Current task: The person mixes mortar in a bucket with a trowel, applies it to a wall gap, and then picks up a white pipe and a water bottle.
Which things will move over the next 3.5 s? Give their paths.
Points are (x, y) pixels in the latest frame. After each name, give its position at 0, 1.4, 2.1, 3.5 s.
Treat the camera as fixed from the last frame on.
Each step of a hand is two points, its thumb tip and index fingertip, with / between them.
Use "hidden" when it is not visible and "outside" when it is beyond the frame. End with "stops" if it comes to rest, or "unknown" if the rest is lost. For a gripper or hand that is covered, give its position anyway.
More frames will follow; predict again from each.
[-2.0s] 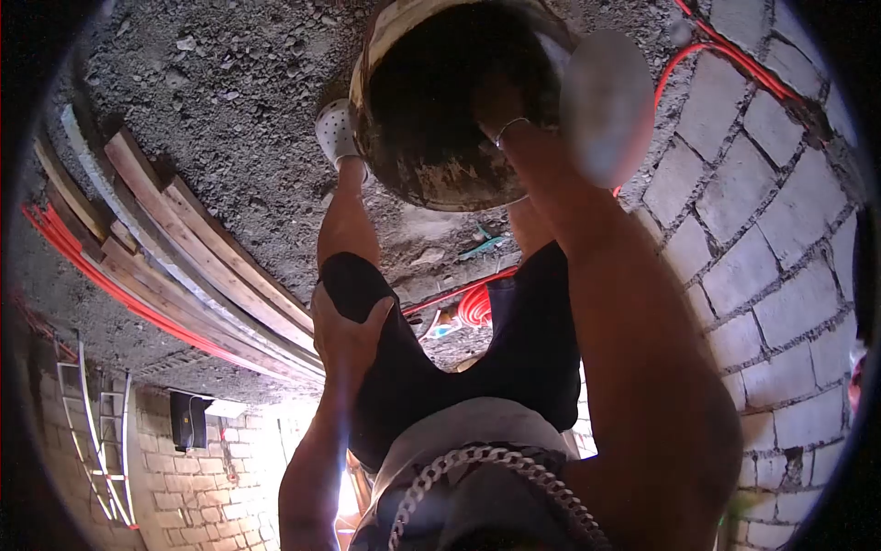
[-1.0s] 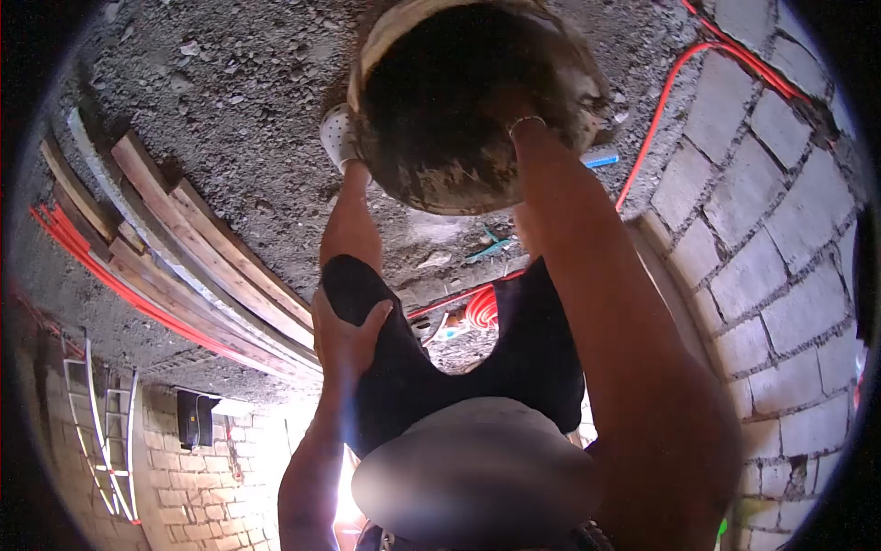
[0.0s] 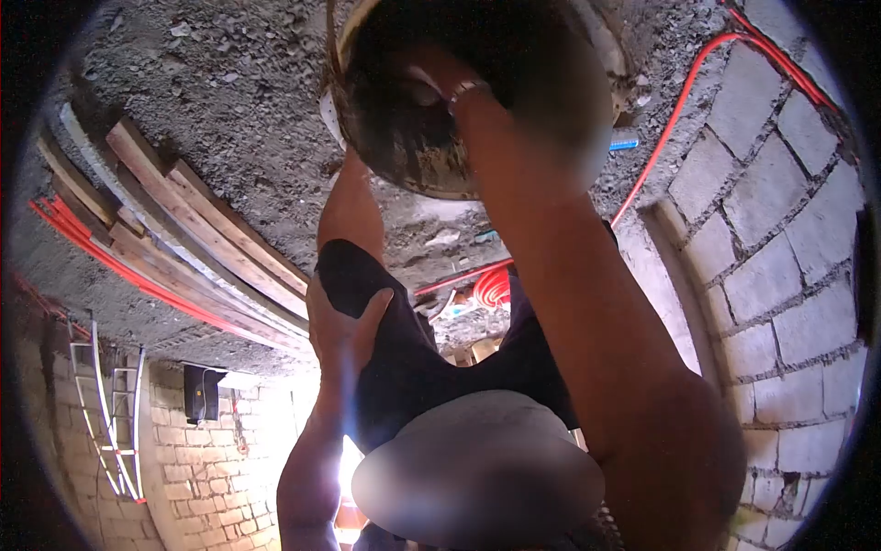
pointed metal masonry trowel: (413, 83) (522, 120) hidden (504, 120)
right hand: (404, 63)/(403, 55) (526, 150)/(530, 137) (481, 103)/(487, 91) (519, 130)/(518, 113)

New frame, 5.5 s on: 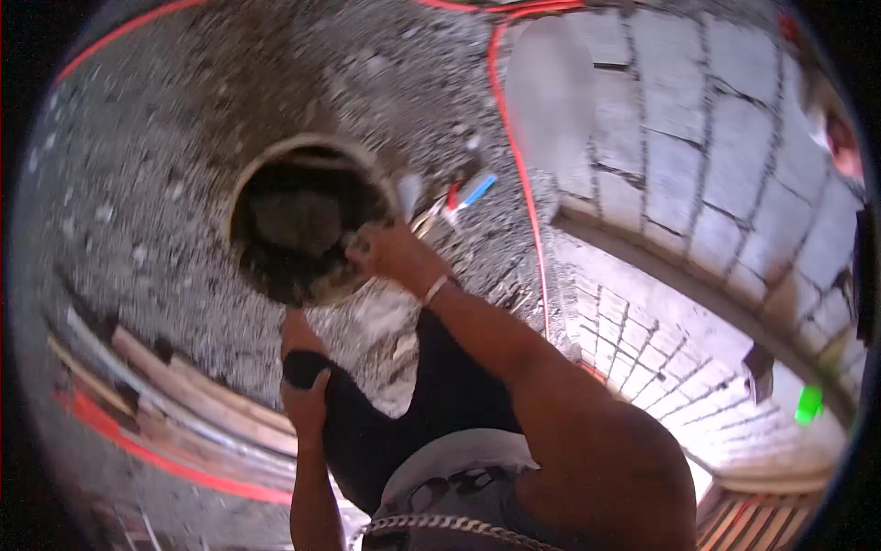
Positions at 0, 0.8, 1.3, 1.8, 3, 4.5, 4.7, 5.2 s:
pointed metal masonry trowel: (317, 227) (588, 134) (566, 76) (606, 48) (637, 47) (614, 36) (600, 25) (626, 28)
left hand: (324, 376)/(288, 375) (298, 434)/(289, 435) (390, 467)/(374, 451) (398, 421)/(399, 429) (414, 414)/(394, 402) (401, 394)/(390, 405) (394, 406)/(380, 403) (384, 411)/(372, 401)
right hand: (357, 254)/(368, 238) (629, 147)/(619, 144) (581, 94)/(577, 105) (602, 66)/(604, 71) (628, 63)/(627, 74) (607, 52)/(607, 58) (589, 38)/(592, 44) (617, 42)/(620, 49)

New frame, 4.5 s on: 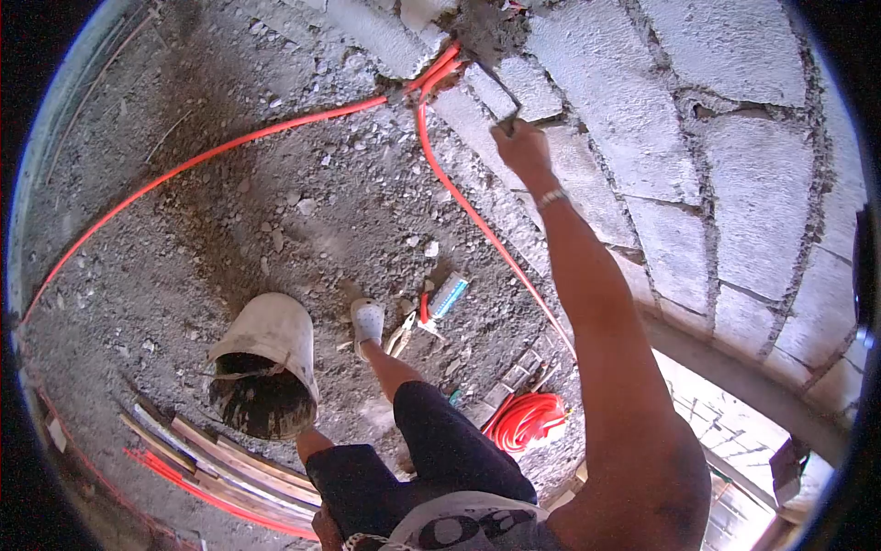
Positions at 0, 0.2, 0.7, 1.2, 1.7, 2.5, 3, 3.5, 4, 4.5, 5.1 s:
pointed metal masonry trowel: (502, 92) (488, 80) (521, 66) (589, 80) (485, 58) (505, 57) (520, 65) (494, 72) (552, 88) (516, 74) (327, 364)
left hand: (330, 506)/(329, 509) (331, 510)/(324, 506) (326, 512)/(320, 503) (325, 508)/(321, 501) (330, 505)/(323, 500) (332, 508)/(326, 502) (327, 506)/(322, 501) (329, 508)/(325, 503) (324, 503)/(321, 497) (324, 506)/(321, 501) (320, 476)/(307, 477)
right hand: (492, 130)/(507, 131) (475, 110)/(489, 112) (510, 100)/(527, 104) (574, 114)/(577, 132) (474, 87)/(488, 96) (485, 79)/(483, 93) (504, 84)/(501, 103) (480, 104)/(493, 113) (525, 117)/(533, 126) (518, 109)/(526, 115) (362, 394)/(374, 382)

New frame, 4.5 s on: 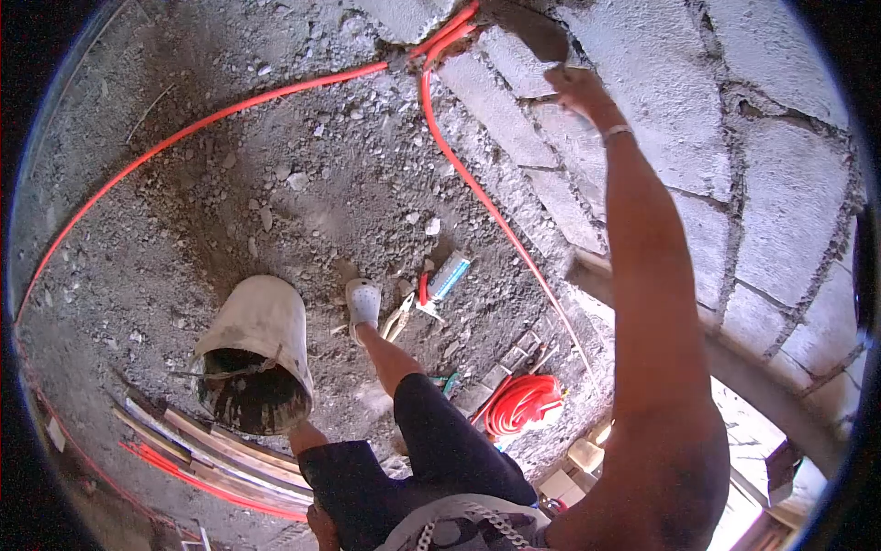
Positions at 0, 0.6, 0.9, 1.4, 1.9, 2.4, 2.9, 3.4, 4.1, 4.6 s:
pointed metal masonry trowel: (542, 41) (323, 367) (261, 418) hidden hidden hidden hidden hidden (238, 389) (230, 447)
left hand: (323, 503)/(320, 498) (318, 475)/(305, 473) (307, 489)/(294, 491) (295, 499)/(282, 493) (290, 498)/(277, 487) (283, 496)/(273, 487) (281, 496)/(270, 485) (282, 492)/(266, 481) (281, 494)/(267, 486) (272, 484)/(267, 477)
right hand: (543, 79)/(550, 87) (366, 403)/(378, 387) (285, 430)/(284, 417) (274, 360)/(277, 356) (264, 381)/(268, 380) (271, 378)/(275, 375) (284, 365)/(283, 352) (268, 357)/(274, 353) (255, 406)/(266, 396) (265, 474)/(266, 451)

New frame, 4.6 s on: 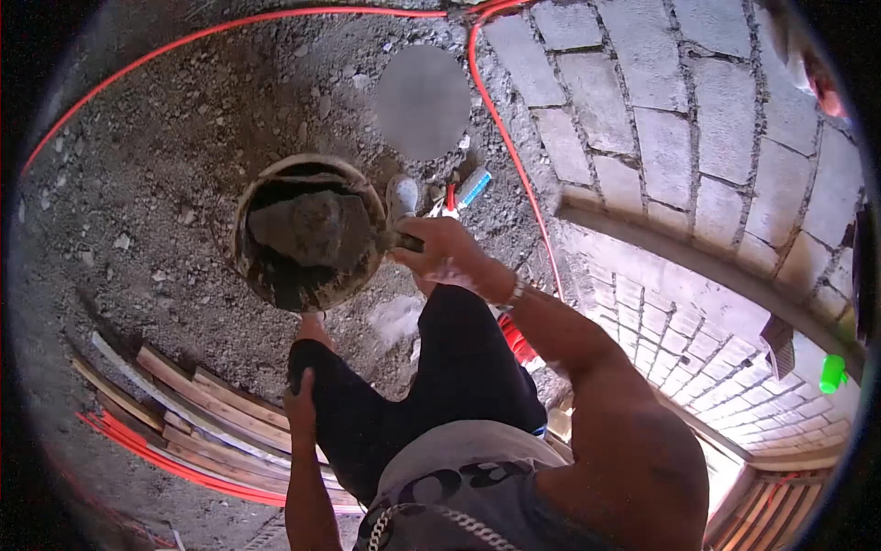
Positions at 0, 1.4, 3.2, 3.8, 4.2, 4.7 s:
pointed metal masonry trowel: (339, 231) (513, 43) (493, 135) (500, 135) (508, 119) (507, 95)
left hand: (315, 380)/(302, 380) (392, 431)/(374, 437) (362, 387)/(350, 405) (377, 397)/(365, 405) (379, 360)/(360, 378) (393, 347)/(375, 370)
right hand: (394, 258)/(399, 228) (516, 57)/(516, 66) (480, 158)/(481, 153) (487, 161)/(484, 162) (501, 138)/(501, 150) (503, 111)/(507, 126)

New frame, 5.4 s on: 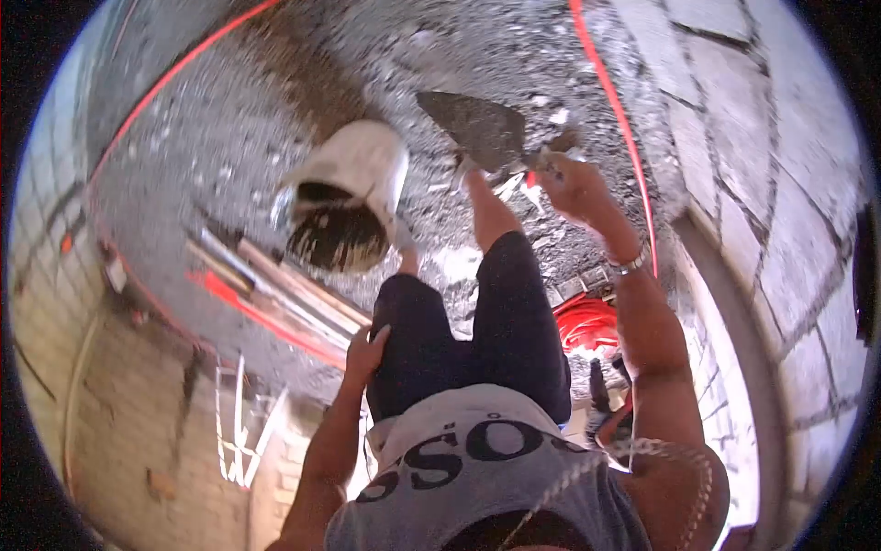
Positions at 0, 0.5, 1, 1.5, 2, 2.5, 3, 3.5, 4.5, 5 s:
pointed metal masonry trowel: (493, 136) (326, 253) (332, 238) (337, 226) (341, 216) (306, 265) (347, 289) outside (501, 74) (317, 241)
left hand: (387, 330)/(375, 329) (386, 332)/(366, 326) (378, 339)/(358, 329) (381, 336)/(357, 325) (377, 337)/(355, 326) (371, 337)/(354, 322) (378, 315)/(363, 307) (427, 286)/(402, 288) (411, 298)/(394, 295) (391, 322)/(368, 317)
right hand: (541, 173)/(544, 165) (349, 256)/(351, 251) (372, 188)/(376, 186) (371, 208)/(373, 203) (343, 221)/(352, 216) (321, 280)/(328, 264) (396, 319)/(403, 296) (588, 16)/(592, 24) (506, 134)/(527, 133) (341, 256)/(347, 249)

